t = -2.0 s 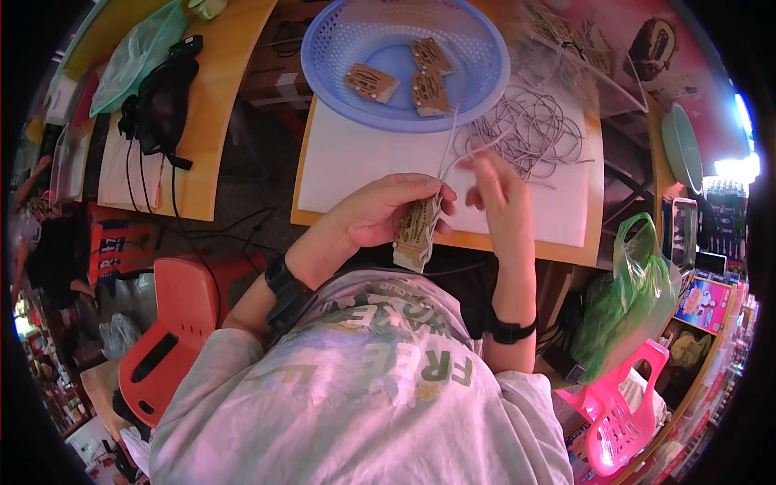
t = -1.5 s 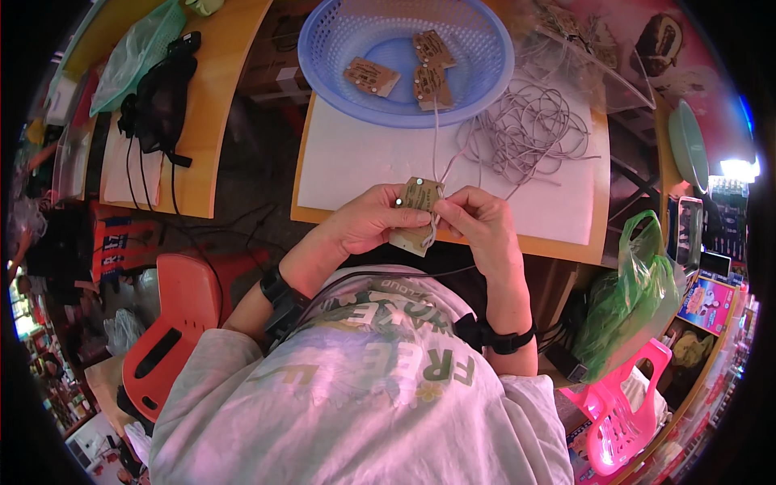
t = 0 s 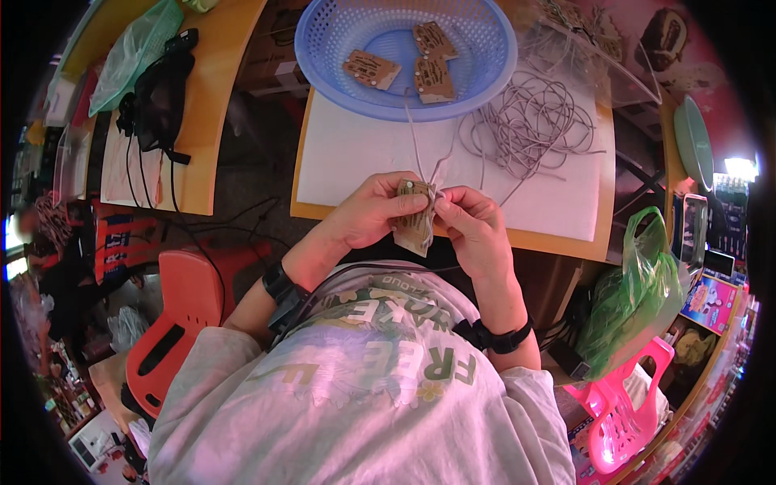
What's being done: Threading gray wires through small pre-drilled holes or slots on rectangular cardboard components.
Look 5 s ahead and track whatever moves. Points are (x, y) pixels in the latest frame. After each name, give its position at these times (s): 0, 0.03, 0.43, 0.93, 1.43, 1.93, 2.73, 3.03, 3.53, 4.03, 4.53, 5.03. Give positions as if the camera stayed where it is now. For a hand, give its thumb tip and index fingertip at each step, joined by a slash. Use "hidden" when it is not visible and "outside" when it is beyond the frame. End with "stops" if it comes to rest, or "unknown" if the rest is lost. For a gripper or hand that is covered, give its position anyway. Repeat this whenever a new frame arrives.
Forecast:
brown cardboard card: (415, 218) (415, 218) (407, 225) (399, 239) (339, 247) (370, 240) (376, 210) (388, 195) (387, 214) (390, 212) (361, 223) (354, 235)
gray wire: (430, 179) (431, 179) (435, 192) (453, 174) (416, 206) (411, 212) (401, 170) (408, 169) (409, 167) (414, 164) (422, 189) (435, 197)
left hand: (420, 195)/(424, 194) (419, 196)/(424, 195) (422, 203)/(425, 206) (422, 216)/(431, 218) (369, 217)/(379, 227) (403, 215)/(412, 214) (394, 182)/(399, 174) (403, 172)/(407, 162) (403, 169)/(410, 169) (403, 169)/(415, 166) (395, 176)/(407, 184) (405, 202)/(405, 210)
right hand: (438, 200)/(434, 202) (439, 201)/(434, 202) (432, 183)/(432, 174) (468, 186)/(478, 167) (464, 204)/(460, 192) (421, 208)/(420, 198) (419, 171)/(420, 163) (415, 179)/(419, 170) (423, 173)/(424, 163) (420, 175)/(425, 167) (449, 175)/(458, 190) (458, 192)/(452, 205)

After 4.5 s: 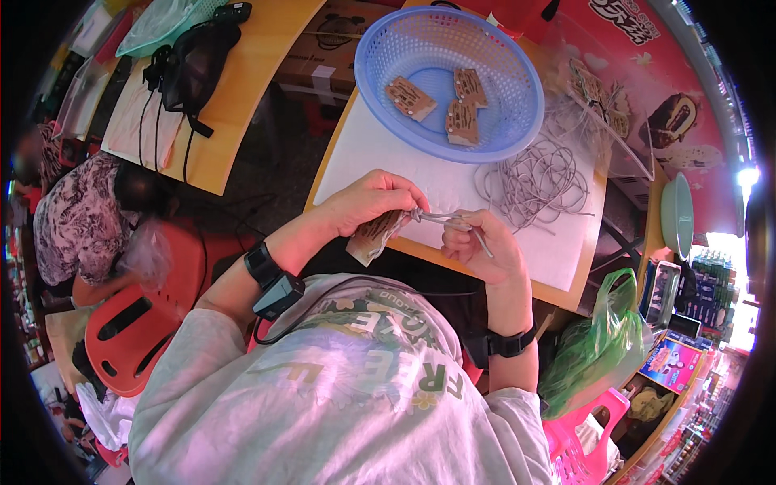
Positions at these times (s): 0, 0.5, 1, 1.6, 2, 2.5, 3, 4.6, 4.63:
brown cardboard card: (375, 236) (367, 247) (466, 228) hidden hidden hidden hidden hidden hidden
gray wire: (436, 218) (448, 228) (530, 166) hidden hidden hidden hidden hidden hidden
brown cardboard card: (462, 122) (462, 122) (462, 122) (462, 122) (459, 120) (466, 185) (450, 217) (452, 245) (451, 248)
gray wire: hidden hidden hidden hidden hidden (545, 247) (487, 198) (453, 236) (453, 237)
left hand: (416, 201)/(424, 210) (420, 226)/(417, 233) (481, 180)/(498, 176) (440, 113)/(464, 120) (435, 110)/(461, 106) (461, 160)/(473, 169) (444, 212)/(454, 204) (444, 245)/(449, 236) (444, 245)/(449, 236)
right hand: (462, 210)/(467, 225) (469, 227)/(461, 237) (598, 146)/(582, 153) (536, 225)/(533, 211) (536, 244)/(536, 242) (564, 211)/(565, 200) (487, 197)/(485, 191) (470, 237)/(472, 228) (469, 238)/(472, 228)

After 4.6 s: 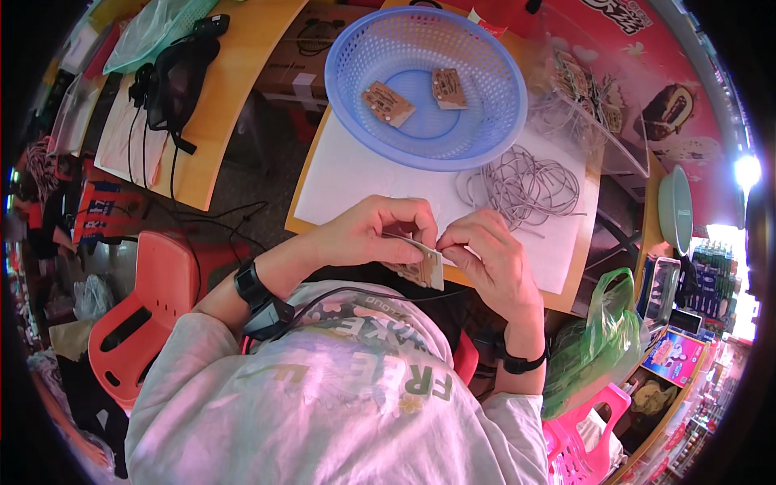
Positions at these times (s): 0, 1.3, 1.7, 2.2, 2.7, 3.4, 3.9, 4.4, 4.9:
brown cardboard card: (418, 266) (415, 266) (418, 203) (433, 259) (423, 260) (417, 223) (414, 227) stops
gray wire: (427, 250) (500, 258) (440, 278) (433, 216) (423, 212) (438, 207) (454, 198) stops
left hand: (418, 258)/(423, 249) (423, 238)/(427, 230) (398, 171)/(418, 148) (439, 230)/(449, 223) (418, 237)/(432, 254) (393, 219)/(408, 211) (402, 241)/(408, 233) (405, 247)/(411, 238) (404, 247)/(412, 238)
right hand: (444, 250)/(447, 241) (432, 233)/(440, 224) (564, 468)/(559, 459) (455, 244)/(453, 226) (457, 252)/(450, 236) (458, 245)/(456, 219) (441, 246)/(438, 239) stops

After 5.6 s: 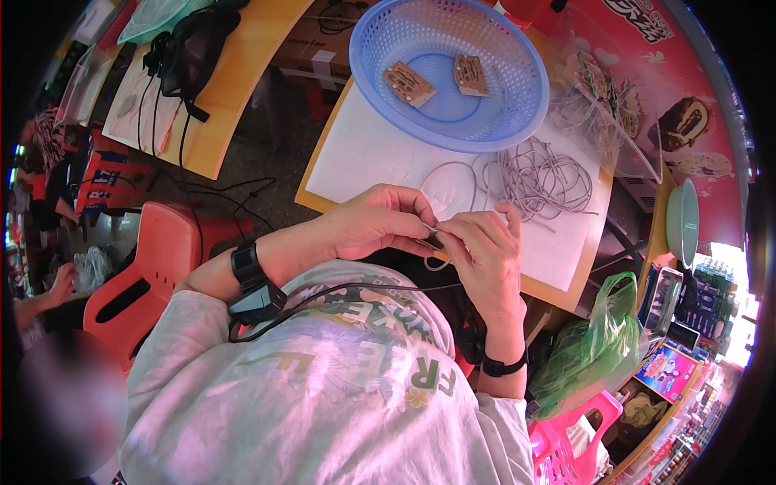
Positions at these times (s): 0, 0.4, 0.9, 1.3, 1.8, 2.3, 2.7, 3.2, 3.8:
brown cardboard card: (427, 236) (422, 233) (414, 243) (419, 244) (424, 211) (419, 274) (416, 257) (423, 264) (435, 202)
gray wire: (468, 182) (469, 185) (461, 185) (462, 186) (436, 259) (450, 219) (470, 244) (489, 257) (428, 194)
left hand: (427, 228)/(431, 225) (425, 226)/(430, 220) (417, 228)/(428, 231) (421, 229)/(430, 231) (412, 202)/(425, 204) (408, 248)/(416, 252) (400, 234)/(410, 233) (405, 239)/(419, 239) (415, 189)/(429, 187)
right hand: (444, 232)/(448, 227) (443, 230)/(449, 226) (438, 250)/(434, 234) (436, 246)/(435, 232) (521, 419)/(516, 414) (456, 233)/(442, 218) (586, 234)/(575, 215) (616, 237)/(605, 209) (453, 219)/(452, 205)

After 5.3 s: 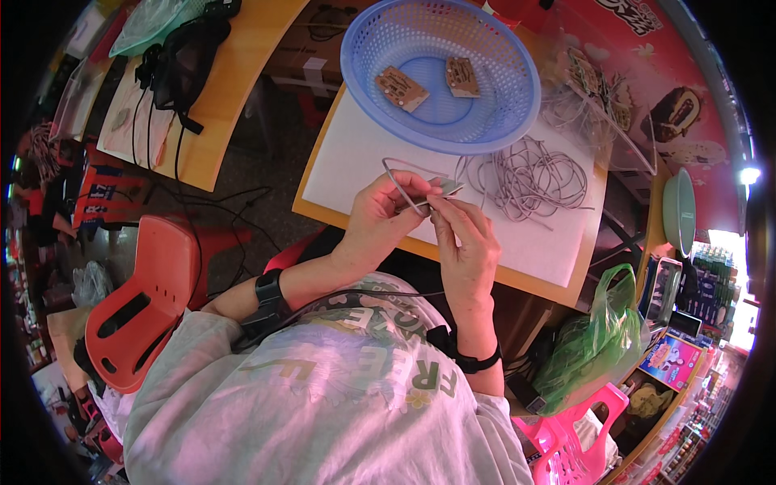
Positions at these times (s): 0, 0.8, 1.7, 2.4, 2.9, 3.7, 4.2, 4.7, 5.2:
brown cardboard card: (439, 192) (443, 195) (423, 213) (411, 225) (422, 216) (412, 216) (412, 247) (417, 246) (421, 246)
gray wire: (410, 199) (424, 212) (428, 230) (401, 215) (428, 209) (422, 225) (420, 219) (434, 220) (441, 223)
left hand: (423, 206)/(427, 189) (420, 213)/(427, 205) (407, 217)/(425, 204) (407, 232)/(423, 208) (405, 214)/(413, 204) (395, 213)/(400, 210) (405, 229)/(406, 225) (397, 225)/(405, 224) (400, 247)/(411, 244)
right hand: (435, 215)/(435, 197) (482, 200)/(473, 198) (532, 264)/(524, 266) (432, 234)/(433, 223) (457, 222)/(453, 208) (505, 244)/(484, 258) (443, 246)/(443, 225) (436, 256)/(436, 236) (451, 214)/(449, 200)

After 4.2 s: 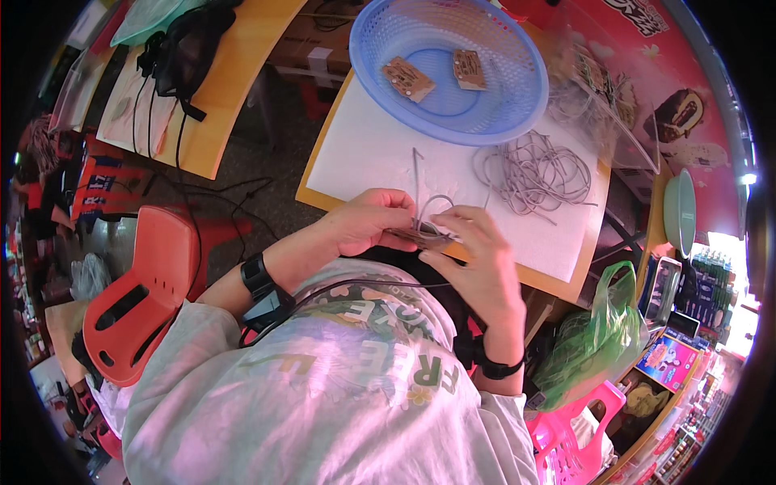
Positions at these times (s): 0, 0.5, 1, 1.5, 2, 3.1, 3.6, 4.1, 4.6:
brown cardboard card: (418, 236) (423, 236) (427, 236) (426, 244) (430, 233) (429, 252) (420, 262) (416, 269) (412, 278)
gray wire: (427, 209) (441, 210) (447, 213) (454, 234) (464, 236) (459, 245) (447, 249) (436, 245) (430, 256)
left hand: (410, 219)/(412, 215) (403, 214)/(411, 214) (406, 237)/(417, 234) (407, 241)/(413, 236) (405, 239)/(412, 233) (411, 243)/(418, 238) (412, 243)/(415, 246) (406, 248)/(408, 252) (403, 258)/(405, 262)
right hand: (450, 236)/(450, 215) (442, 247)/(442, 226) (458, 205)/(456, 191) (434, 221)/(430, 216) (431, 235)/(431, 224) (432, 247)/(429, 236) (427, 248)/(431, 237) (425, 255)/(420, 245) (419, 263)/(414, 255)

